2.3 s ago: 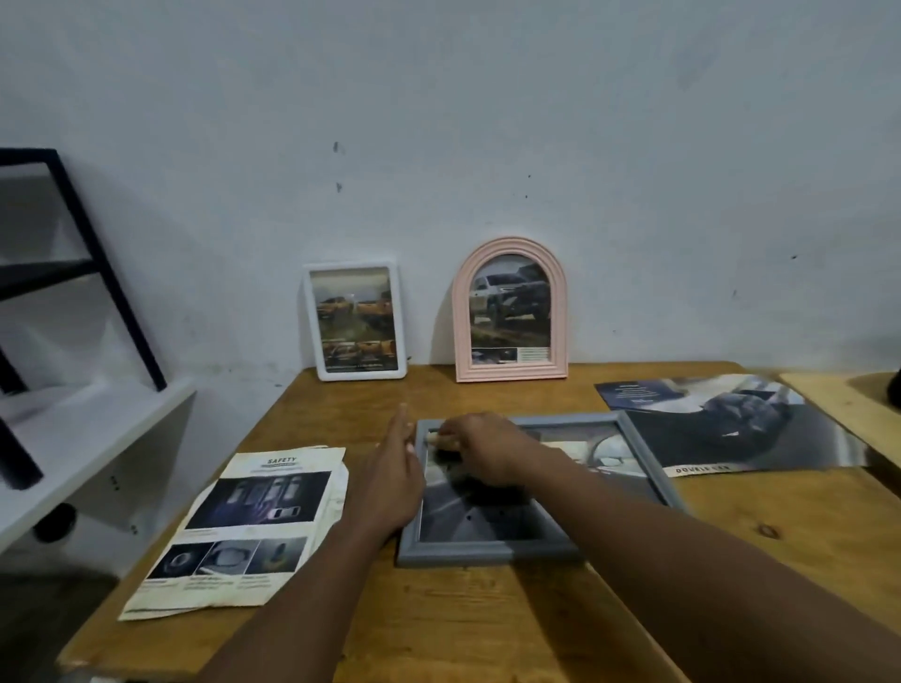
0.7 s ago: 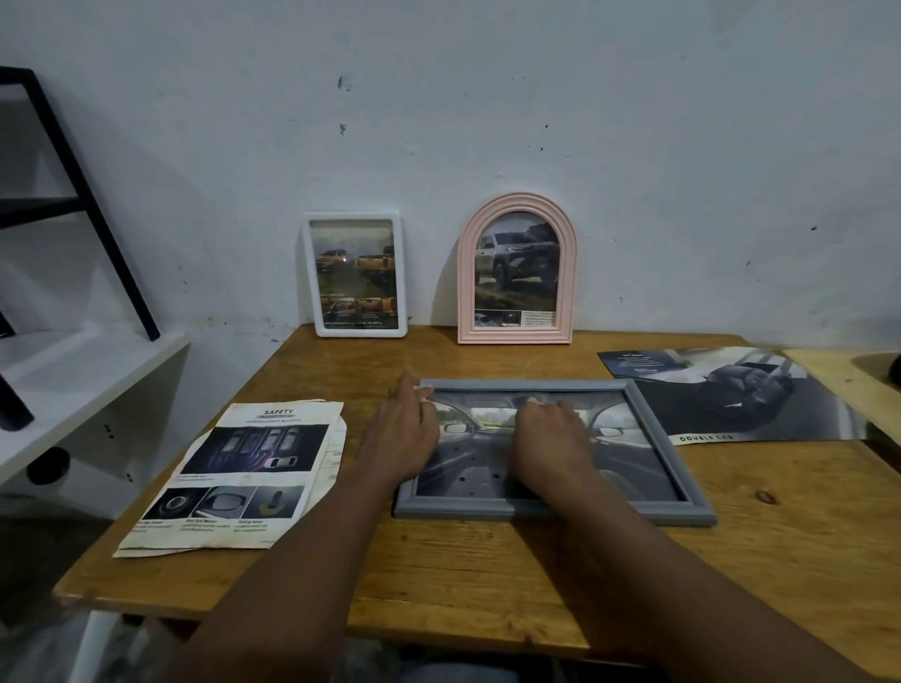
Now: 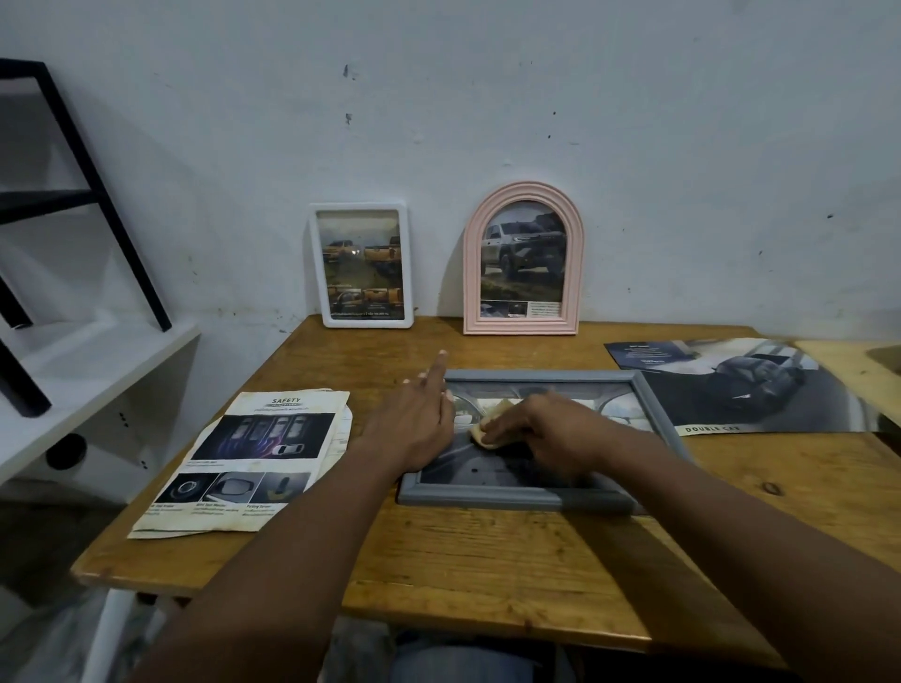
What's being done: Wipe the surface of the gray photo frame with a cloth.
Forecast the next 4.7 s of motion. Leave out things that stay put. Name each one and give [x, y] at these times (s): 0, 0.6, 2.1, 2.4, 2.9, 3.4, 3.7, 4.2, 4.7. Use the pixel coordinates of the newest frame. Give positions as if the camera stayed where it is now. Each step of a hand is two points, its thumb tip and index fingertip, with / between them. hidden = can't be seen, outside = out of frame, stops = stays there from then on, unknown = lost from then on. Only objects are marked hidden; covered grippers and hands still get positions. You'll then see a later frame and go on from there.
tan cloth: [489, 425] hidden [450, 462] [539, 466] [685, 360] [635, 391] [682, 469] [620, 507] [601, 531]
left hand: [450, 391]/[441, 348] [466, 384]/[447, 355] [450, 380]/[437, 369] [456, 385]/[440, 368] [518, 375]/[503, 346] [610, 419]/[594, 361] [600, 419]/[593, 364] [609, 375]/[596, 360] [617, 515]/[606, 468]
right hand: [524, 440]/[481, 432] [569, 437]/[570, 434] [459, 490]/[439, 481] [574, 483]/[531, 475] [683, 359]/[675, 355] [650, 411]/[633, 397] [702, 505]/[673, 475] [648, 482]/[628, 434] [646, 452]/[656, 415]

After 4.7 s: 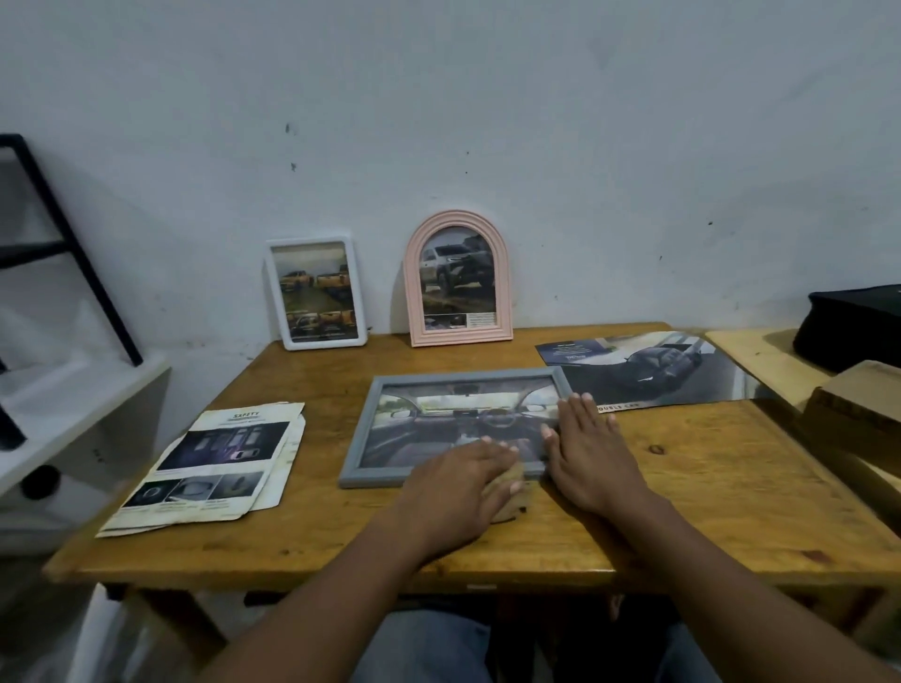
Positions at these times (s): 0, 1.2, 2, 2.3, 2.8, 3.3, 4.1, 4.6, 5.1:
gray photo frame: [465, 424] [465, 424] [465, 424] [465, 424] [465, 424] [465, 424] [470, 423] [508, 332] [561, 306]
tan cloth: [508, 496] [406, 399] [400, 384] [397, 379] [533, 371] [611, 385] [645, 465] stops
left hand: [517, 479]/[515, 445] [397, 370]/[377, 349] [379, 400]/[356, 367] [390, 404]/[372, 375] [392, 404]/[372, 379] [392, 404]/[368, 379] [370, 410]/[365, 404] [393, 326]/[398, 305] [451, 295]/[448, 279]
right hand: [548, 429]/[562, 398] [537, 423]/[559, 384] [384, 406]/[362, 380] [411, 384]/[401, 374] [543, 380]/[536, 373] [624, 382]/[611, 387] [568, 398]/[573, 405] [627, 328]/[629, 332] [667, 300]/[666, 319]

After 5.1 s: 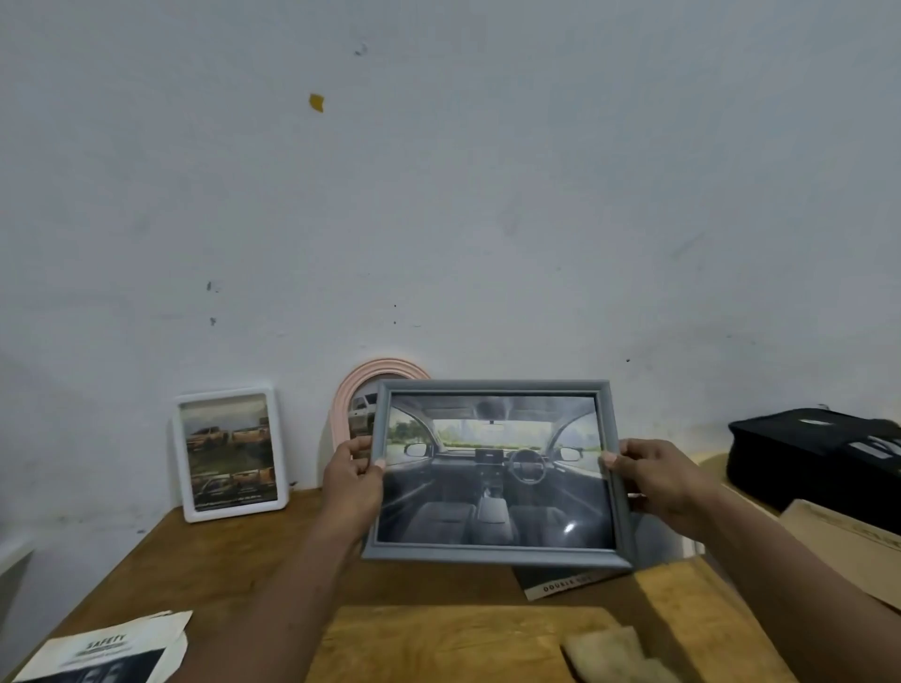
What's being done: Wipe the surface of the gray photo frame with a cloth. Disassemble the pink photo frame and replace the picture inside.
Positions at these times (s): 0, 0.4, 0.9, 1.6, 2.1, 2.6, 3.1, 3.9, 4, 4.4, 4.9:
gray photo frame: [494, 472] [512, 459] [538, 429] [540, 425] [540, 407] [552, 411] [541, 417] stops
pink arched photo frame: [363, 397] [363, 397] [363, 397] [363, 397] [363, 397] [363, 397] [363, 397] [363, 397] [363, 397] [363, 397] [390, 428]
arch-shaped car picture: [365, 408] [365, 408] [365, 408] [365, 408] [365, 408] [365, 408] [365, 408] [365, 408] [365, 408] [365, 408] [391, 428]
left hand: [378, 461]/[375, 440] [398, 449]/[391, 432] [437, 430]/[431, 416] [442, 422]/[437, 409] [451, 408]/[446, 391] [478, 419]/[467, 400] [483, 429]/[453, 402] [485, 433]/[449, 400] [478, 431]/[445, 400] [386, 429]/[355, 407] [354, 453]/[336, 431]
right hand: [600, 458]/[602, 478] [619, 446]/[616, 450] [649, 410]/[629, 436] [646, 400]/[634, 439] [629, 393]/[626, 415] [629, 403]/[630, 417] [614, 405]/[620, 421] [606, 410]/[622, 410] [609, 408]/[628, 404] [488, 412]/[489, 406] [438, 432]/[441, 425]

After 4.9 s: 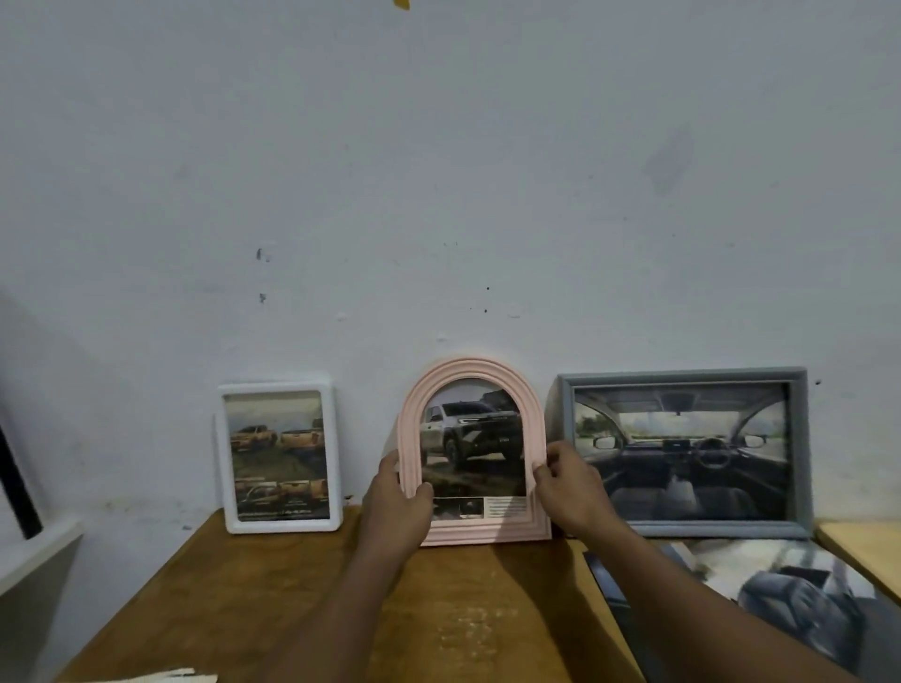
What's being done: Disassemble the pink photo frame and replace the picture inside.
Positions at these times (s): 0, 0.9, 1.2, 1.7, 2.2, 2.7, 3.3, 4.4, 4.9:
pink arched photo frame: [473, 453] outside outside outside outside outside stops
brown arched backing board: hidden hidden hidden outside outside outside outside outside [713, 676]
arch-shaped car picture: [473, 451] [549, 658] outside hidden hidden hidden hidden outside outside
left hand: [424, 480]/[402, 446] [463, 675]/outside [458, 471]/[464, 501] [336, 588]/[330, 585] [400, 672]/[380, 621] [409, 646]/[394, 593] [400, 637]/[386, 601] [385, 573]/[364, 545] [615, 634]/[588, 574]
right hand: [536, 462]/[539, 452] [607, 549]/[609, 564] [534, 505]/[548, 524] [483, 631]/[487, 642] [477, 662]/[479, 616] [428, 629]/[442, 600] [402, 592]/[442, 585] [548, 582]/[532, 582] [735, 557]/[732, 544]

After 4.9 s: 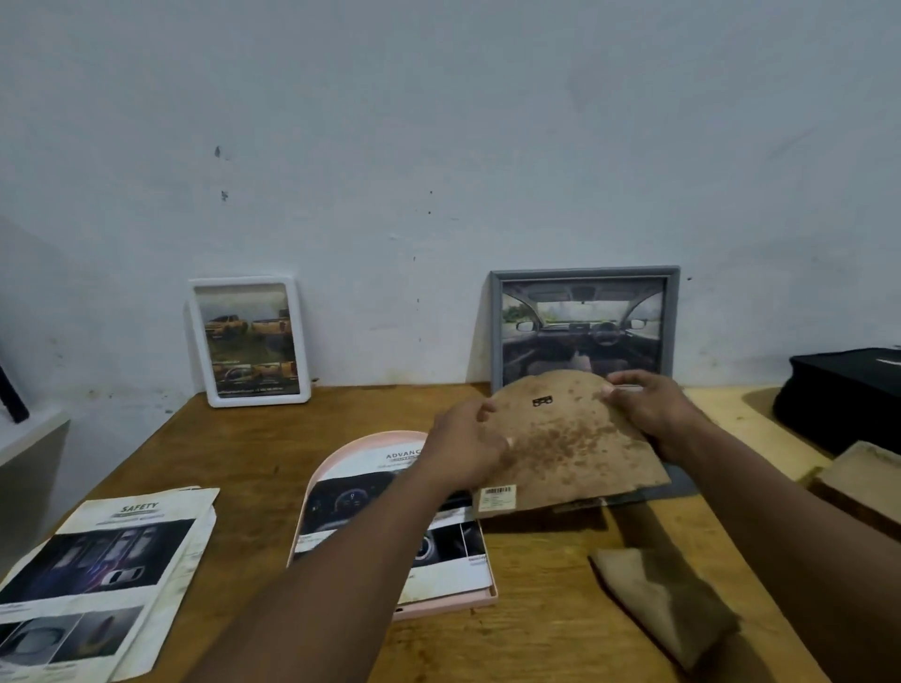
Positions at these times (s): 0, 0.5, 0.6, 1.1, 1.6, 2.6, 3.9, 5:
brown arched backing board: [566, 444] [573, 468] [570, 469] [551, 463] stops
arch-shaped car picture: [387, 518] [387, 518] [387, 518] [387, 518] [301, 569] [302, 555] [382, 469] [647, 449]
left hand: [513, 435]/[499, 405] [540, 473]/[530, 442] [539, 475]/[529, 439] [352, 486]/[342, 458] [309, 485]/[295, 458] [308, 486]/[294, 459] [347, 461]/[337, 431] [613, 449]/[593, 426]
right hand: [600, 389]/[602, 384] [611, 427]/[612, 418] [601, 433]/[606, 420] [445, 504]/[465, 492] [407, 503]/[431, 498] [371, 522]/[398, 496] [451, 409]/[439, 393] [669, 448]/[662, 430]

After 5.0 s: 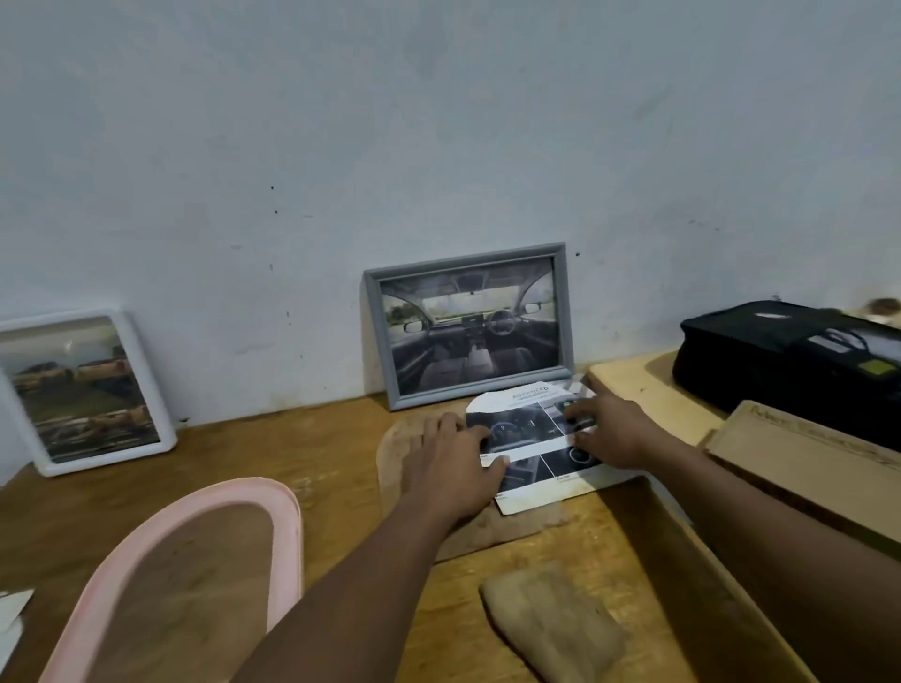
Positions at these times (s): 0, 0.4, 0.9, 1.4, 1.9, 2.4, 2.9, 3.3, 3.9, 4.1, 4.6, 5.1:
stained white paper sheet: [8, 637] [8, 637] [8, 637] [8, 637] [8, 637] [8, 637] [8, 637] [8, 637] [8, 637] outside outside [54, 626]
left hand: [508, 451]/[490, 427] [453, 478]/[437, 434] [322, 563]/[307, 501] [102, 594]/[88, 563] outside outside outside outside outside outside outside outside
right hand: [569, 437]/[563, 417] [537, 468]/[536, 450] [393, 584]/[394, 549] [220, 569]/[222, 531] outside outside outside outside outside outside outside [77, 582]/[82, 547]

